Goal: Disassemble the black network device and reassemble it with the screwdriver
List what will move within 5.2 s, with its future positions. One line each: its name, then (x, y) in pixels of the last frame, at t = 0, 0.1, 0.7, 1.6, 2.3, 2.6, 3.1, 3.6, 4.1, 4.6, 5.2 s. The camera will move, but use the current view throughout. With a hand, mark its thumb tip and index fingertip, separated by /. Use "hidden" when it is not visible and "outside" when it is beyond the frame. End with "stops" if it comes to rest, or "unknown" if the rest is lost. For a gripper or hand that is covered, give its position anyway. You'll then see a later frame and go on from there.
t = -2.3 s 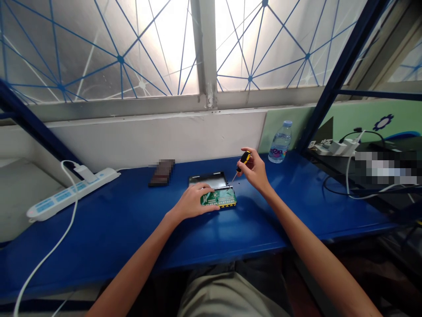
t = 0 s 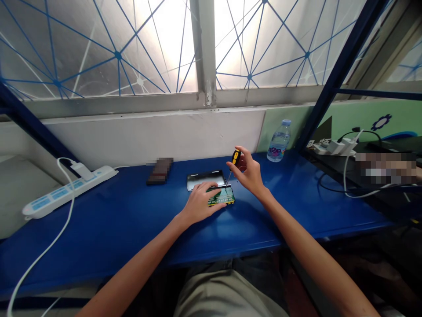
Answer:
left hand: (225, 205)/(223, 194) (224, 204)/(222, 194) (224, 205)/(223, 194) (224, 204)/(223, 193) (227, 182)/(229, 181) stops
right hand: (228, 164)/(234, 148) (228, 164)/(234, 148) (229, 165)/(231, 149) (226, 168)/(227, 149) (222, 170)/(227, 149) (226, 169)/(230, 147) (222, 170)/(229, 149) (227, 170)/(229, 150) (222, 171)/(229, 152) (227, 172)/(226, 161) (225, 170)/(229, 154)

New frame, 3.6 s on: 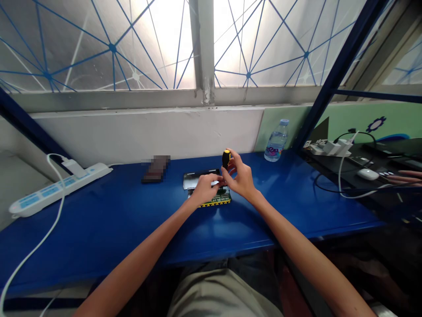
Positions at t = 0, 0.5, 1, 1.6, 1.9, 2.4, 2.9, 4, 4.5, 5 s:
right hand: (223, 169)/(226, 149) (219, 170)/(226, 151) (224, 172)/(223, 160) (222, 170)/(226, 153) (218, 171)/(225, 154) (223, 171)/(226, 151) (221, 171)/(227, 151) (221, 171)/(224, 154) stops

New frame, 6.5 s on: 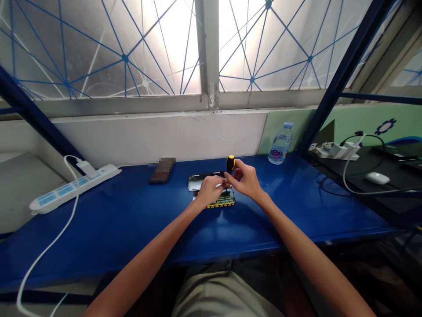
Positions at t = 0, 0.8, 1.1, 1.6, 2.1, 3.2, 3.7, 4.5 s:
black and yellow screwdriver: (229, 171) (244, 161) (241, 163) (240, 164) (243, 161) (240, 161) (240, 161) (204, 161)
left hand: (226, 185)/(230, 187) (225, 180)/(227, 179) (225, 180)/(227, 181) (224, 180)/(227, 180) (225, 182)/(227, 181) (227, 186)/(227, 187) (226, 185)/(227, 186) (207, 184)/(207, 185)
right hand: (226, 174)/(230, 172) (239, 161)/(244, 163) (236, 163)/(242, 166) (237, 164)/(242, 167) (238, 160)/(242, 164) (235, 160)/(239, 165) (235, 161)/(237, 163) (197, 163)/(203, 167)

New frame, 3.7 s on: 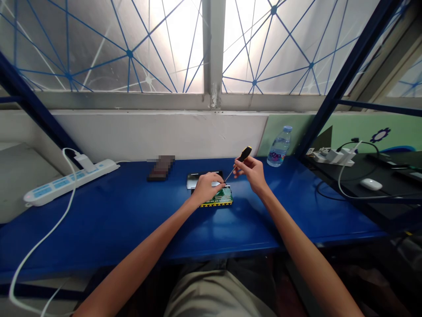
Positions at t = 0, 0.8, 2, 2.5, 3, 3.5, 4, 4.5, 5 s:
black and yellow screwdriver: (240, 161) (204, 159) (200, 170) stops
left hand: (224, 185)/(225, 185) (206, 183)/(205, 184) (206, 189)/(204, 187) (204, 187)/(205, 187) (204, 185)/(203, 184) (203, 185)/(203, 186) (200, 185)/(200, 186) (203, 184)/(200, 186) (204, 185)/(203, 187)
right hand: (235, 162)/(237, 163) (197, 162)/(203, 166) (194, 172)/(202, 177) (197, 175)/(200, 170) (194, 177)/(204, 176) (196, 177)/(197, 173) (193, 177)/(200, 177) (193, 177)/(198, 176) (196, 175)/(196, 172)

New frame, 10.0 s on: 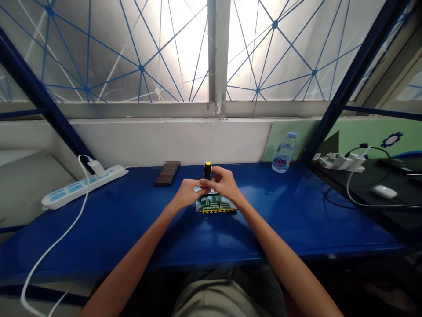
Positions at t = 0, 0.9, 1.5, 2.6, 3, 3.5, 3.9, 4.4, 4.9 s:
black and yellow screwdriver: (208, 175) (208, 176) (212, 174) (255, 165) (248, 182) (240, 185) stops
network device body with green circuit board: (218, 203) (218, 204) (219, 203) (219, 202) (219, 203) (219, 206) (218, 200) (219, 191) (210, 184)
left hand: (210, 190)/(211, 189) (209, 189)/(208, 187) (209, 188)/(211, 189) (210, 195)/(213, 195) (209, 193)/(211, 196) (210, 190)/(211, 196) (210, 187)/(212, 191) (207, 182)/(208, 179) (199, 179)/(198, 175)
right hand: (200, 181)/(206, 178) (201, 182)/(205, 180) (204, 177)/(207, 176) (248, 160)/(256, 151) (243, 181)/(246, 175) (241, 172)/(247, 164) (224, 191)/(229, 196) (226, 187)/(227, 189) (221, 182)/(222, 180)

